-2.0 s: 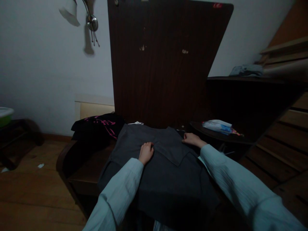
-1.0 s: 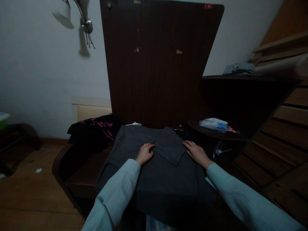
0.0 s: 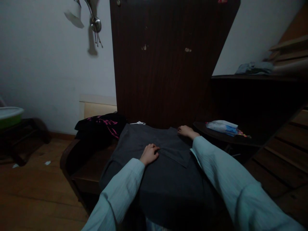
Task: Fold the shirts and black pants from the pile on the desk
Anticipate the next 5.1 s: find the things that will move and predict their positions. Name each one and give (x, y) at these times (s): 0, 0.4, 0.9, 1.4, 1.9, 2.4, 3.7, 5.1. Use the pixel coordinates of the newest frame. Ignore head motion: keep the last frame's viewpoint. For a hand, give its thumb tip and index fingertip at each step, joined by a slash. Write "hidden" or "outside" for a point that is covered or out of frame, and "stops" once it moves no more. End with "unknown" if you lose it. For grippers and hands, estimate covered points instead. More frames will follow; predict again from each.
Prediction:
dark gray shirt: (161, 167) (160, 167) (160, 167) (159, 168) (159, 169) (158, 169) (159, 169) (156, 171)
left hand: (157, 153)/(160, 149) (158, 153)/(160, 149) (157, 154)/(160, 146) (156, 153)/(160, 147) (158, 157)/(165, 155) (159, 157)/(167, 152) (156, 151)/(159, 153) (123, 146)/(121, 144)
right hand: (179, 133)/(178, 132) (176, 135)/(175, 135) (178, 130)/(177, 130) (166, 132)/(168, 131) (167, 133)/(169, 132) (167, 130)/(171, 128) (160, 146)/(159, 140) (154, 154)/(148, 153)

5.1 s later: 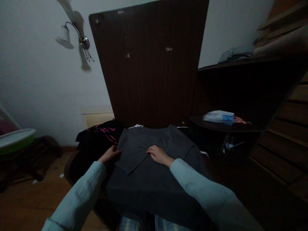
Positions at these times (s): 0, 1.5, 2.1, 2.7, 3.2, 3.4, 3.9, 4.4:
dark gray shirt: (155, 171) (163, 170) (160, 171) (162, 172) stops
left hand: (121, 150)/(120, 149) (145, 156)/(146, 151) (125, 185)/(124, 182) (136, 211)/(142, 197) (139, 216)/(147, 196) (137, 218)/(148, 209) (130, 191)/(130, 184) (128, 182)/(127, 185)
right hand: (151, 154)/(146, 154) (145, 148)/(143, 144) (146, 147)/(144, 145) (147, 146)/(144, 142) (148, 145)/(147, 137) stops

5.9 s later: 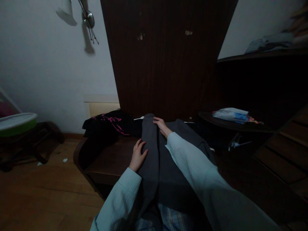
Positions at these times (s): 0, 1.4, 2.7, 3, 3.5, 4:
right hand: (152, 123)/(152, 118) (146, 121)/(143, 116) (189, 128)/(189, 127) (168, 133)/(168, 130) (160, 132)/(160, 132) (192, 152)/(189, 152)

